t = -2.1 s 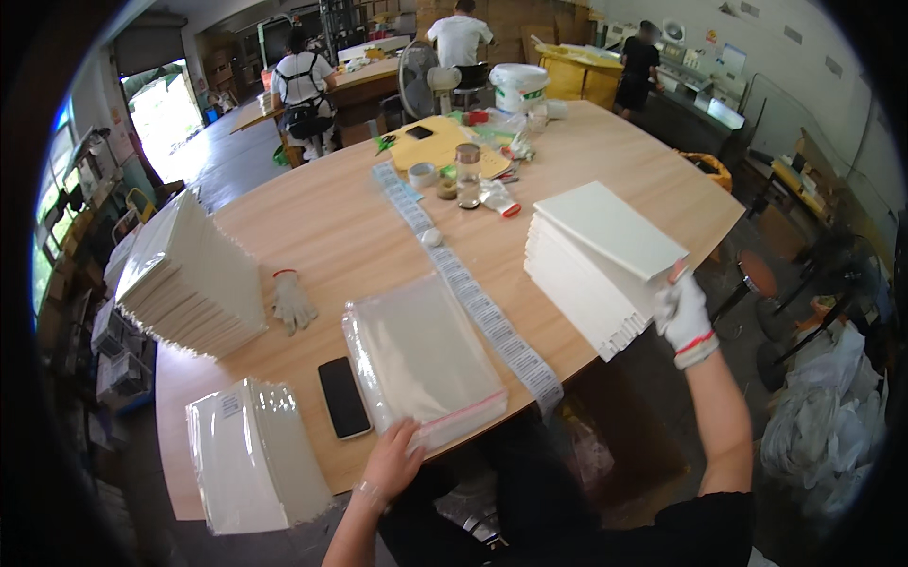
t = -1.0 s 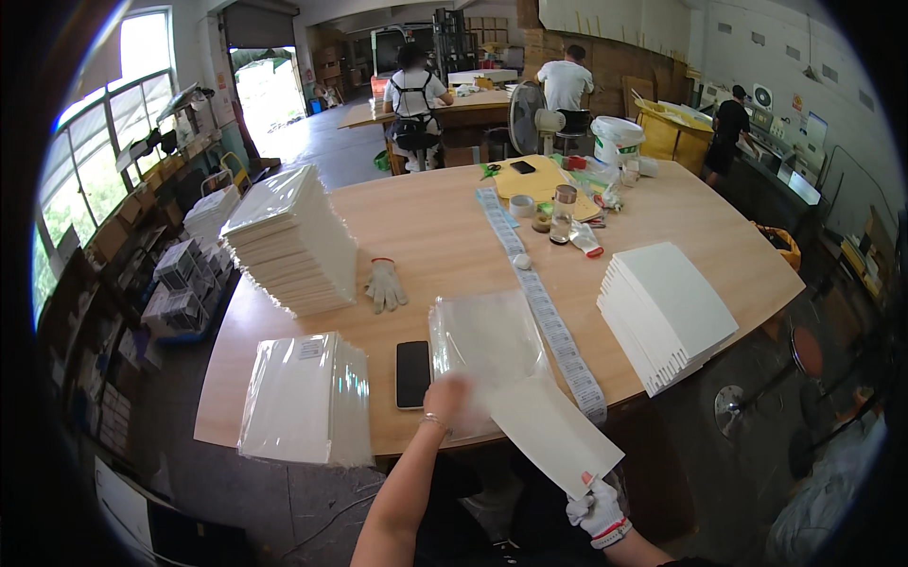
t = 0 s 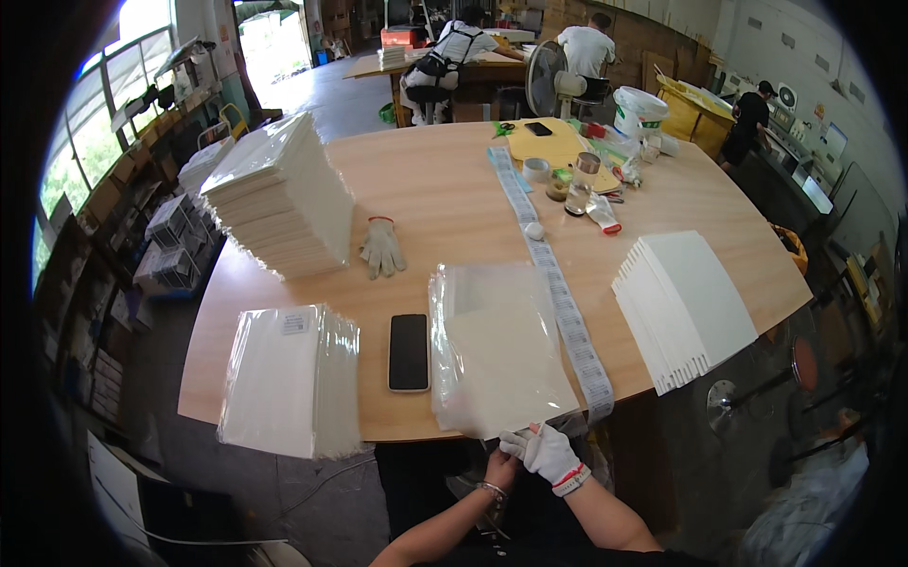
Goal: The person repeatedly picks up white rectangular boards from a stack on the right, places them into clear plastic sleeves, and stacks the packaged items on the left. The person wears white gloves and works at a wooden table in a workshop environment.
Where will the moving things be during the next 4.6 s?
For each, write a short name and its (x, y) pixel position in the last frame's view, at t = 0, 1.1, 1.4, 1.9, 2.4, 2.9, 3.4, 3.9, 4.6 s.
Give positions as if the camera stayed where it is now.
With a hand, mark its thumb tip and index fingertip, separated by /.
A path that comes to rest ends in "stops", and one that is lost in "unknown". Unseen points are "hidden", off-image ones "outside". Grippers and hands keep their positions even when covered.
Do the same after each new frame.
white board: (511, 371) (505, 373) (503, 369) (500, 384) (505, 393) (509, 389) (506, 393) (514, 401) (262, 358)
clear plastic sleeve: (505, 366) (504, 379) (501, 374) (500, 384) (505, 393) (509, 389) (506, 393) (514, 401) (262, 358)
long strip of barcode labels: (549, 272) (549, 272) (549, 272) (549, 272) (549, 285) (564, 288) (552, 274) stops
barcode label: hidden hidden hidden hidden hidden hidden (528, 350) (520, 348) (286, 292)
left hand: (520, 451)/(523, 448) (458, 454)/(473, 461) (461, 454)/(463, 438) (456, 444)/(447, 451) (450, 446)/(441, 437) (596, 405)/(582, 416) (486, 450)/(477, 433) (476, 460)/(469, 447) (217, 415)/(219, 397)
right hand: (537, 425)/(515, 425) (669, 430)/(672, 436) (576, 434)/(573, 420) (562, 423)/(568, 426) (597, 420)/(604, 420) (626, 423)/(625, 418) (547, 341)/(543, 342) (543, 333)/(554, 328) (314, 395)/(304, 385)

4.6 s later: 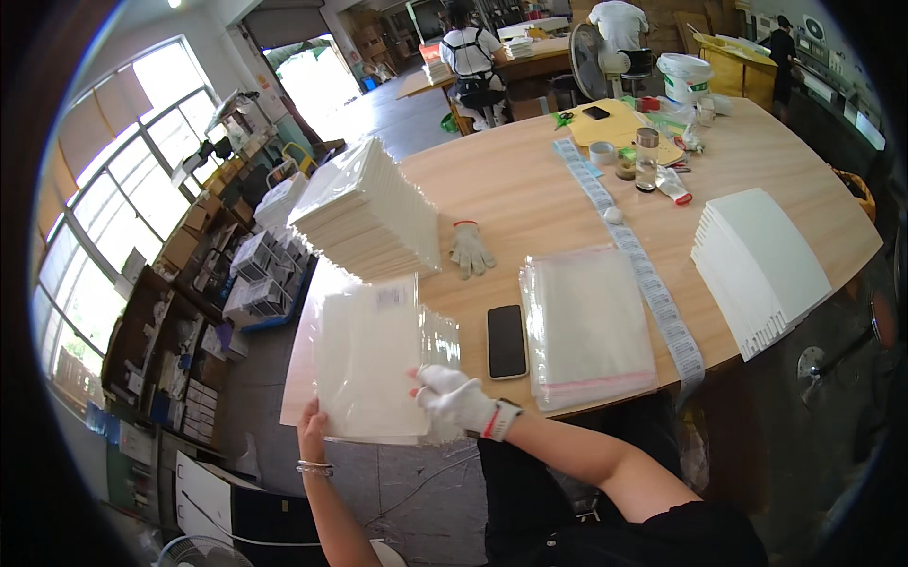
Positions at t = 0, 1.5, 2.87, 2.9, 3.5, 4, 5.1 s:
white board: (769, 251) (782, 255) (654, 408) (654, 408) (614, 345) (611, 346) (610, 358)
clear plastic sleeve: (589, 326) (586, 324) (586, 323) (589, 323) (614, 348) (612, 354) (611, 360)
barcode label: (387, 298) (398, 323) stops
left hand: (324, 416)/(326, 400) (567, 366)/(563, 365) (596, 385)/(593, 378) (602, 385)/(598, 377) (619, 430)/(621, 426) (576, 432)/(591, 433) (572, 440)/(569, 435)
right hand: (421, 387)/(411, 379) (812, 294)/(807, 298) (691, 449)/(677, 457) (691, 450)/(677, 458) (641, 400)/(629, 401) (603, 431)/(607, 430) (671, 413)/(670, 413)

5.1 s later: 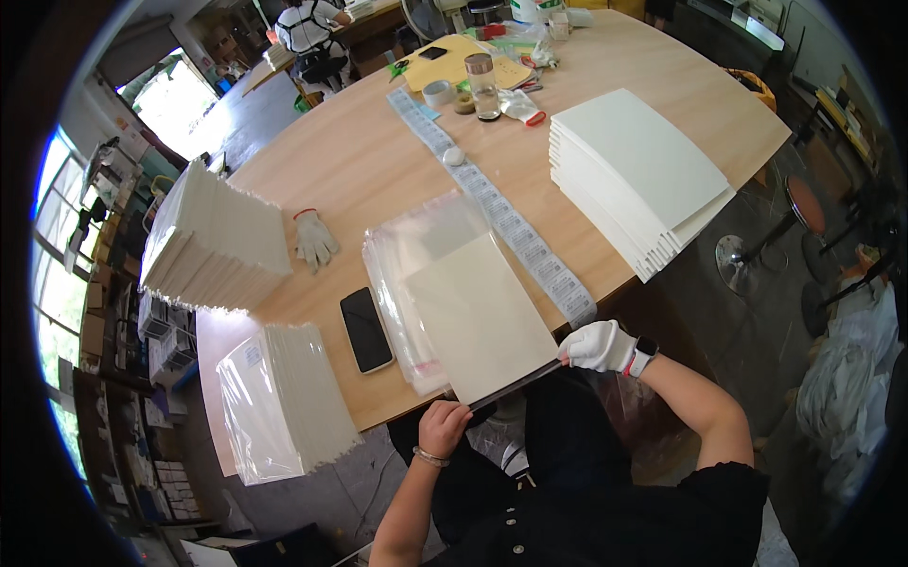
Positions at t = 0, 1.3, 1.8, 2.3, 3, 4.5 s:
white board: (480, 318) (486, 329) (486, 327) (493, 337) (281, 360) (257, 414)
clear plastic sleeve: (480, 320) (486, 329) (486, 327) (493, 337) (281, 360) (257, 414)
barcode label: hidden hidden (494, 276) (483, 276) (276, 276) (247, 360)
left hand: (470, 412)/(464, 409) (583, 326)/(579, 340) (484, 399)/(473, 386) (479, 414)/(474, 405) (265, 461)/(250, 435) (426, 402)/(427, 389)
right hand: (568, 359)/(567, 358) (613, 344)/(610, 331) (505, 263)/(502, 262) (497, 256)/(506, 243) (356, 394)/(340, 377) (724, 177)/(709, 192)

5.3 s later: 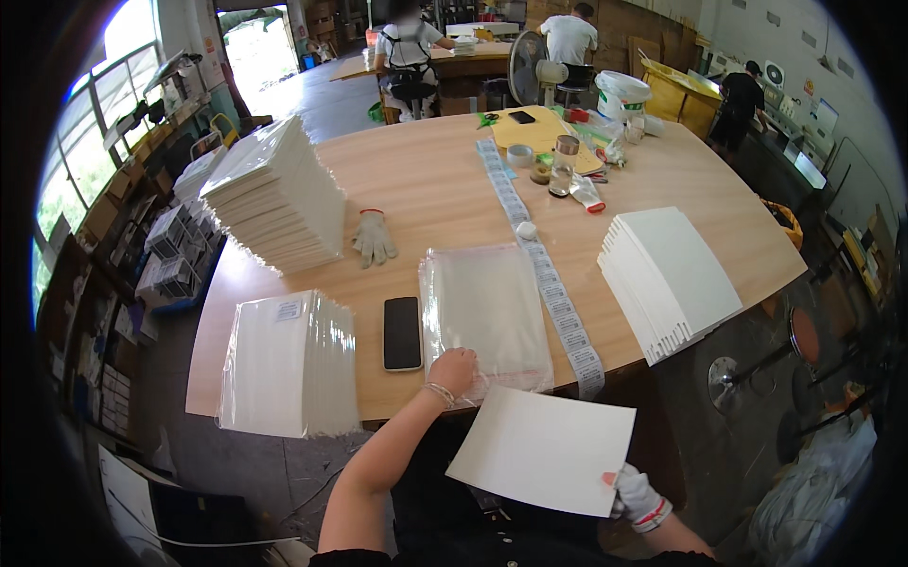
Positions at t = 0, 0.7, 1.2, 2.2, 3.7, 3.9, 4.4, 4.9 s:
white board: (543, 449) (549, 407) (517, 376) (500, 355) (511, 366) (505, 364) stops
clear plastic sleeve: (485, 319) (480, 320) (509, 348) (499, 360) (511, 366) (505, 364) stops
barcode label: hidden hidden hidden hidden hidden hidden (626, 380) (516, 320)
left hand: (471, 367)/(470, 362) (489, 391)/(490, 391) (522, 450)/(523, 440) (460, 435)/(481, 440) (457, 418)/(457, 414) (531, 399)/(533, 400) (588, 381)/(582, 393) (441, 435)/(437, 427)
right hand: (606, 472)/(592, 470) (586, 452)/(575, 468) (536, 429)/(521, 433) (660, 377)/(656, 381) (595, 391)/(606, 395) (605, 386)/(602, 383) (638, 384)/(639, 377) (530, 308)/(528, 309)

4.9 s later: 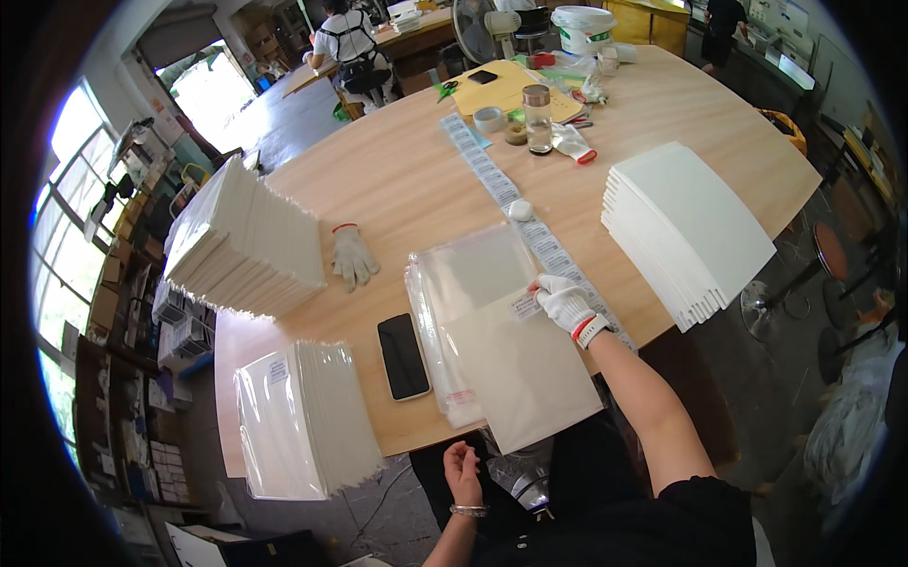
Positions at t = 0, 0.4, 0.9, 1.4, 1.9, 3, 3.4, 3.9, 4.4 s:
white board: (521, 369) (531, 369) (528, 365) (497, 376) (278, 420) stops
white board: (692, 214) (692, 214) (692, 214) (692, 214) (692, 214) (692, 214) (702, 207) (575, 434) (578, 402)
clear plastic sleeve: (521, 369) (531, 369) (528, 365) (497, 376) (278, 420) stops
clear plastic sleeve: hidden hidden hidden hidden (480, 332) (489, 322) (490, 318) (488, 313) (484, 321)
barcode label: (525, 306) (532, 308) (527, 311) (506, 319) (277, 361) stops
left hand: (471, 449)/(465, 440) (505, 452)/(505, 455) (504, 448)/(502, 448) (451, 437)/(450, 420) (256, 471)/(253, 456) (482, 378)/(481, 358) (486, 371)/(483, 363) (482, 361)/(479, 354) (487, 373)/(490, 372)
right hand: (536, 292)/(535, 293) (545, 289)/(554, 278) (628, 410)/(625, 406) (573, 402)/(558, 386) (312, 458)/(318, 455) (762, 284)/(745, 285) (757, 243)/(750, 253) (647, 432)/(635, 426) (624, 439)/(616, 443)

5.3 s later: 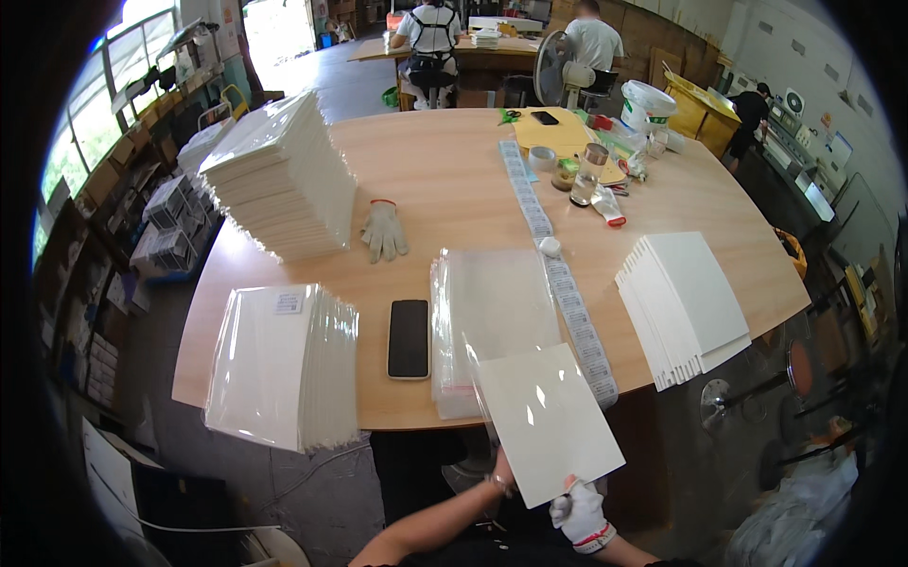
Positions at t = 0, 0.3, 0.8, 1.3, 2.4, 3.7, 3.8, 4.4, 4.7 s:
white board: (548, 421) (522, 370) (516, 361) (509, 362) (507, 381) (505, 384) (505, 384) (510, 390) (514, 392)
clear plastic sleeve: (528, 386) (521, 371) (517, 368) (509, 368) (509, 380) (505, 384) (505, 384) (510, 390) (514, 392)
long strip of barcode labels: (558, 275) (558, 275) (558, 275) (558, 275) (558, 275) (566, 298) (564, 299) (564, 280) (564, 280)
barcode label: hidden hidden hidden hidden hidden (619, 420) (617, 415) (525, 334) (529, 336)
left hand: (531, 444)/(531, 434) (517, 450)/(518, 438) (476, 443)/(487, 441) (456, 442)/(476, 444) (457, 433)/(457, 439) (590, 405)/(585, 412) (589, 406)/(585, 413) (456, 457)/(449, 445) (474, 452)/(470, 437)
right hand: (569, 475)/(564, 481) (542, 424)/(531, 426) (518, 446)/(519, 448) (667, 391)/(658, 394) (568, 418)/(571, 419) (631, 415)/(633, 413) (633, 411)/(634, 410) (534, 326)/(537, 321) (563, 324)/(574, 319)

